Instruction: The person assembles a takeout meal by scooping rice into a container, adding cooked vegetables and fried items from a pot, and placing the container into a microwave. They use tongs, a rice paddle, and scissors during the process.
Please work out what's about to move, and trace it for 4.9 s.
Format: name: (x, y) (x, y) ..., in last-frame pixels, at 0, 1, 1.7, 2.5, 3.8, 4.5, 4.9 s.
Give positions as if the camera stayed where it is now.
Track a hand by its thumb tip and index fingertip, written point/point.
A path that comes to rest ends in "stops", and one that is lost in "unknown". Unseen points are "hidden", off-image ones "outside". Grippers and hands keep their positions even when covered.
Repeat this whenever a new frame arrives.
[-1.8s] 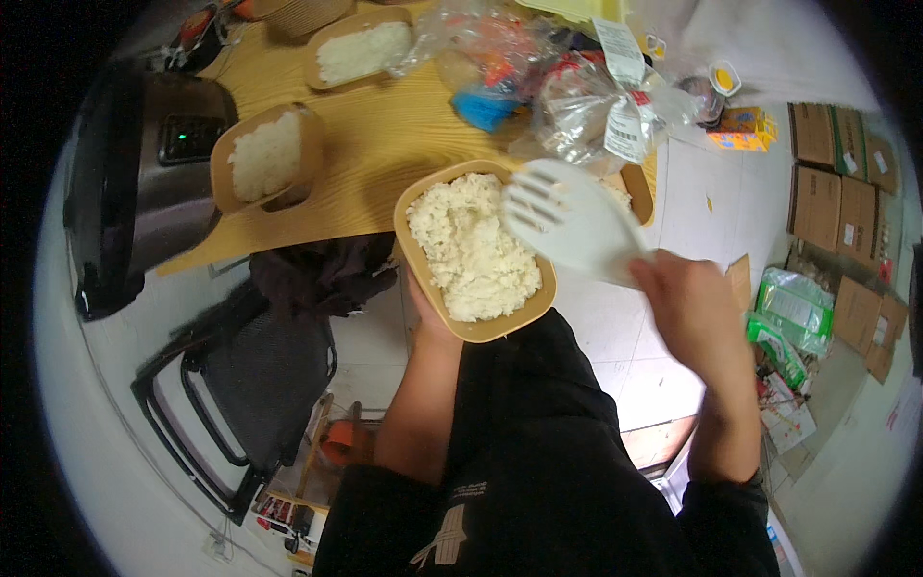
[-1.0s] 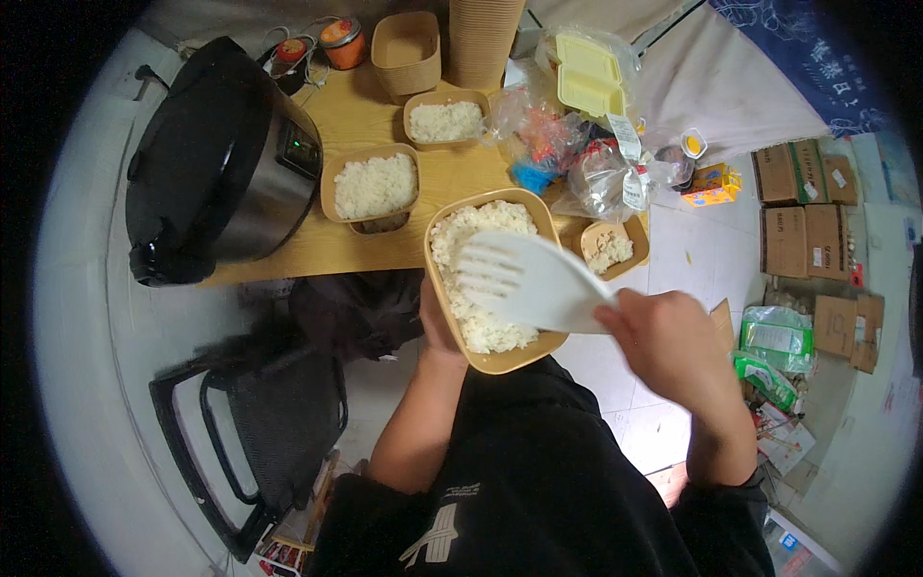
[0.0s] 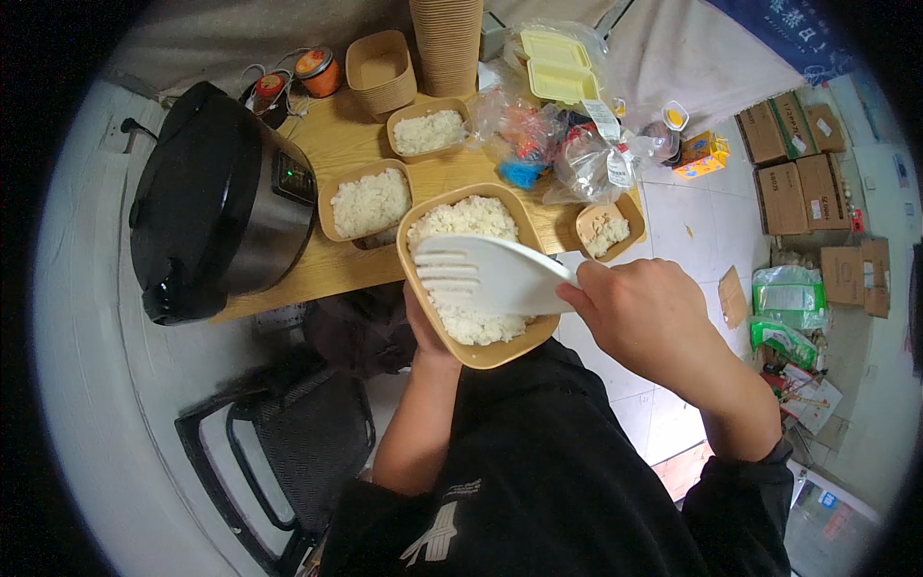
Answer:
brown paper container of rice: (476, 276) (500, 252) (532, 297) (749, 241) (814, 82) outside outside
white plastic rice paddle: (498, 276) (623, 238) (644, 233) (689, 214) hidden hidden hidden
left hand: (396, 275)/(430, 254) (433, 251)/(473, 219) (504, 302)/(530, 254) (721, 228)/(726, 226) (802, 73)/(805, 78) outside outside
right hand: (572, 299)/(602, 299) (664, 275)/(673, 291) (663, 241)/(669, 241) (754, 293)/(750, 286) (818, 156)/(815, 157) (759, 66)/(759, 68) outside

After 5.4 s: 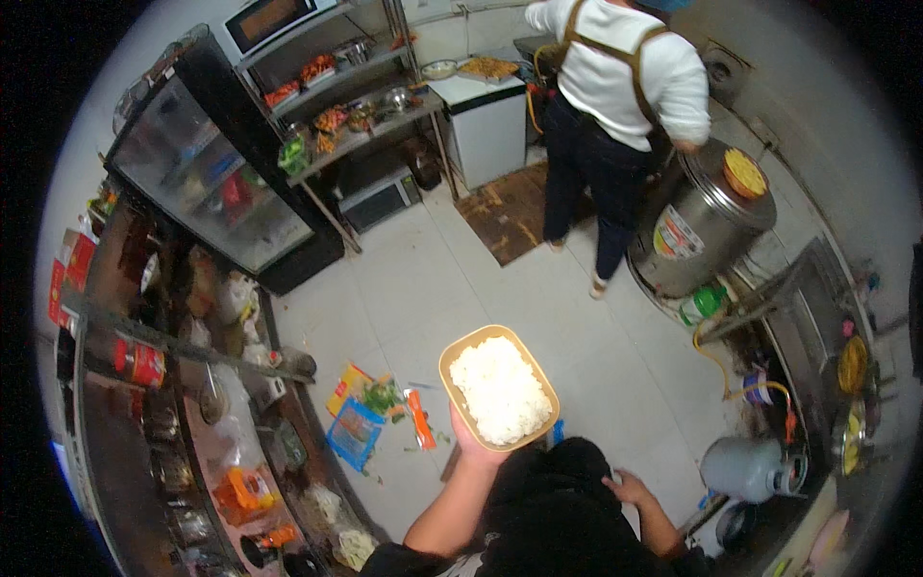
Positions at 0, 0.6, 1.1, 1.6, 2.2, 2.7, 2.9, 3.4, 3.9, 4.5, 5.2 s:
brown paper container of rice: (499, 388) (423, 189) (377, 131) (406, 73) (457, 90) (459, 93) (451, 85) stops
microwave door: (267, 19) (267, 19) (267, 19) (267, 19) (267, 19) (267, 19) (267, 19) (268, 19) (214, 61) (209, 76) hidden
orange food ball: hidden hidden hidden hidden hidden hidden hidden hidden (283, 20) (282, 26) (331, 74)
orange food ball: hidden hidden hidden hidden hidden hidden hidden hidden (265, 33) (265, 33) (306, 45)
left hand: (450, 383)/(491, 353) (391, 206)/(412, 186) (350, 139)/(374, 135) (362, 104)/(379, 103) (365, 104)/(360, 101) (360, 114)/(353, 111) (361, 118)/(357, 114) (310, 5)/(300, 12) (234, 53)/(221, 69) (263, 73)/(260, 77) (309, 47)/(305, 39)
right hand: (603, 476)/(611, 469) (552, 251)/(547, 257) (420, 134)/(414, 148) (426, 93)/(423, 102) (476, 105)/(473, 109) (478, 105)/(476, 110) (474, 104)/(475, 108) (441, 85)/(442, 85) (399, 67)/(400, 67) (284, 24)/(283, 24) (331, 64)/(322, 70)

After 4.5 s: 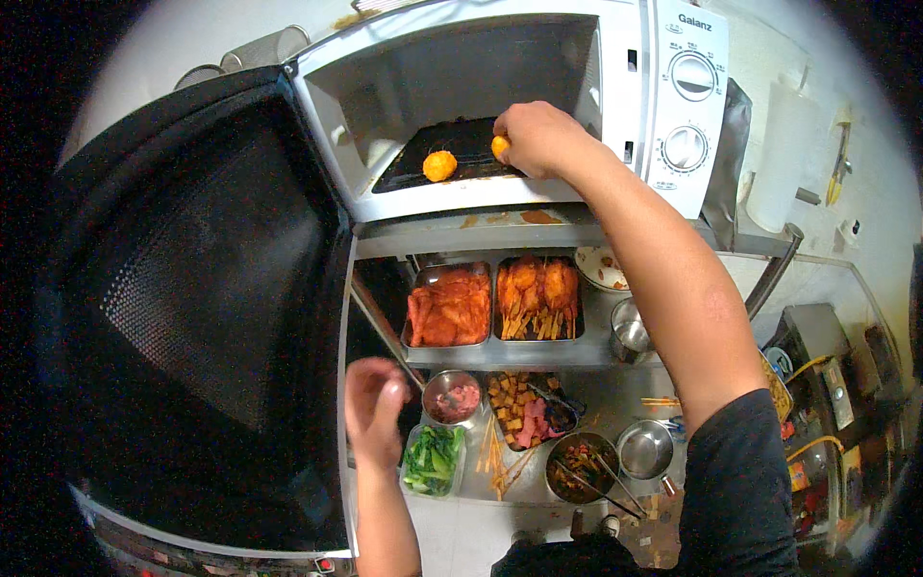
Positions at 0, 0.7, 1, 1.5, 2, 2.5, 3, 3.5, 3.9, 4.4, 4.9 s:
orange food ball: (502, 147) (582, 420) (665, 487) (816, 485) (834, 497) (872, 469) (896, 447) hidden hidden hidden hidden
orange food ball: (440, 166) (568, 339) (698, 418) (792, 478) (827, 501) (855, 480) (876, 461) (891, 445) stops
left hand: (396, 383)/(389, 374) (572, 356)/(574, 318) (678, 501)/(693, 476) (803, 470)/(803, 480) (838, 483)/(833, 503) (864, 461)/(861, 464) (890, 446)/(892, 438) unknown
right hand: (511, 149)/(506, 142) (594, 395)/(568, 396) (680, 467)/(667, 464) (811, 492)/(822, 479) (830, 528)/(833, 529) (795, 567)/(796, 569) (798, 574)/outside (796, 573)/outside (810, 559)/(806, 560) (893, 449)/(892, 450) unknown

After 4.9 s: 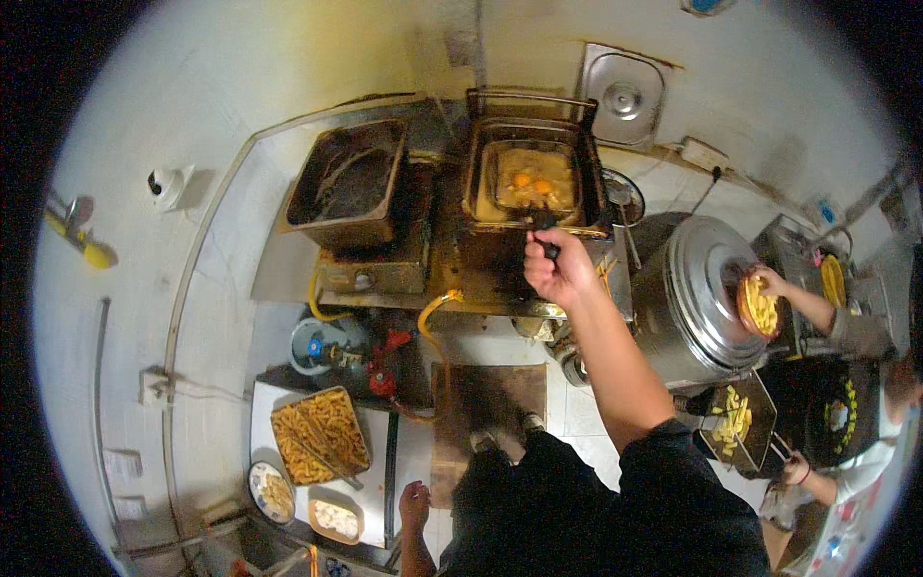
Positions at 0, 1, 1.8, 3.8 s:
wire fryer basket with black handle: (532, 180) (528, 162) hidden hidden
steel saucepan of mixed vegetables: outside outside outside (302, 535)
metal serving tongs: hidden hidden outside (268, 464)
left hand: (425, 489)/(421, 484) (506, 541)/(507, 543) outside (344, 552)/(361, 556)
right hand: (536, 233)/(531, 238) (562, 202)/(550, 206) outside (281, 461)/(284, 451)

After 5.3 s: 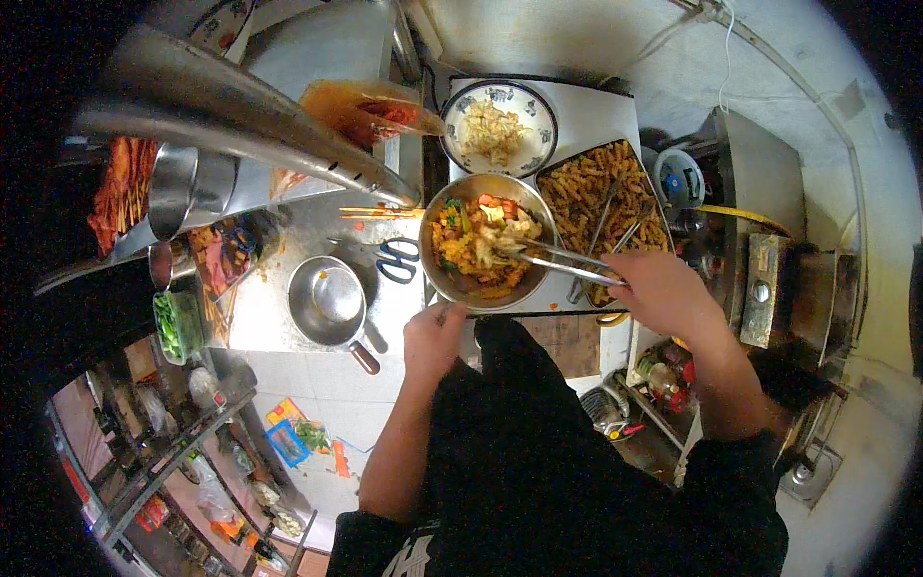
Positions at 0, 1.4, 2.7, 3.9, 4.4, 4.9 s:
steel saucepan of mixed vegetables: (487, 242) (481, 235) (487, 239) (474, 229) stops
metal serving tongs: (560, 260) (569, 238) (560, 242) (569, 160) (567, 145) (555, 153)
right hand: (598, 288)/(592, 257) (626, 274)/(624, 226) (599, 287)/(603, 241) (604, 201)/(602, 180) (601, 173)/(600, 163) (588, 186)/(598, 182)

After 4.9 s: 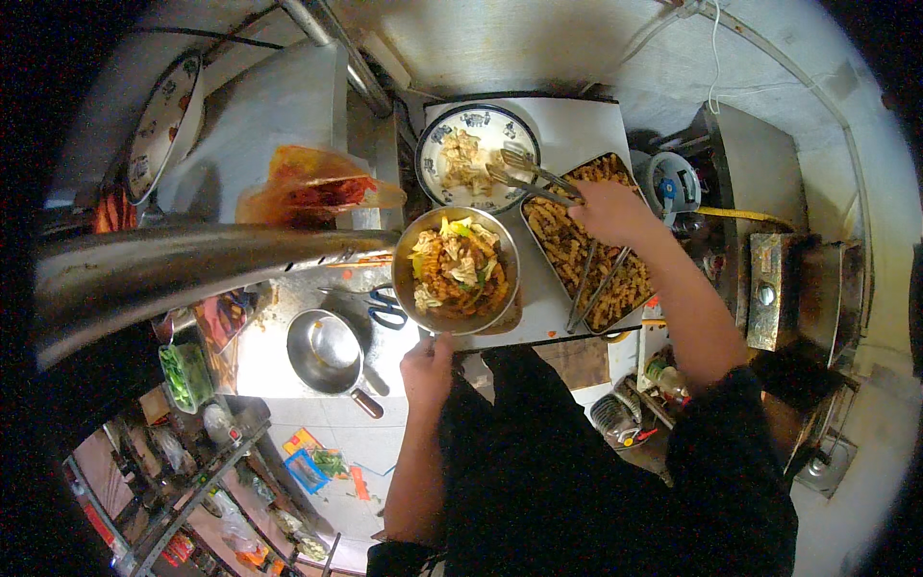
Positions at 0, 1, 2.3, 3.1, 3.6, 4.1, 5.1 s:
steel saucepan of mixed vegetables: (456, 270) (404, 346) (291, 436) (285, 438) (293, 428) (289, 427) (280, 410)
metal serving tongs: (538, 179) (423, 383) (303, 458) (294, 460) (292, 474) (297, 453) (286, 425)
left hand: (444, 334)/(444, 352) (402, 416)/(402, 425) (312, 481)/(328, 491) (311, 482)/(323, 492) (314, 471)/(325, 484) (308, 472)/(323, 483) (300, 455)/(311, 468)
right hand: (575, 211)/(586, 204) (481, 409)/(485, 384) (338, 476)/(312, 442) (318, 470)/(343, 474) (320, 486)/(289, 458) (325, 477)/(317, 442) (324, 456)/(308, 421)

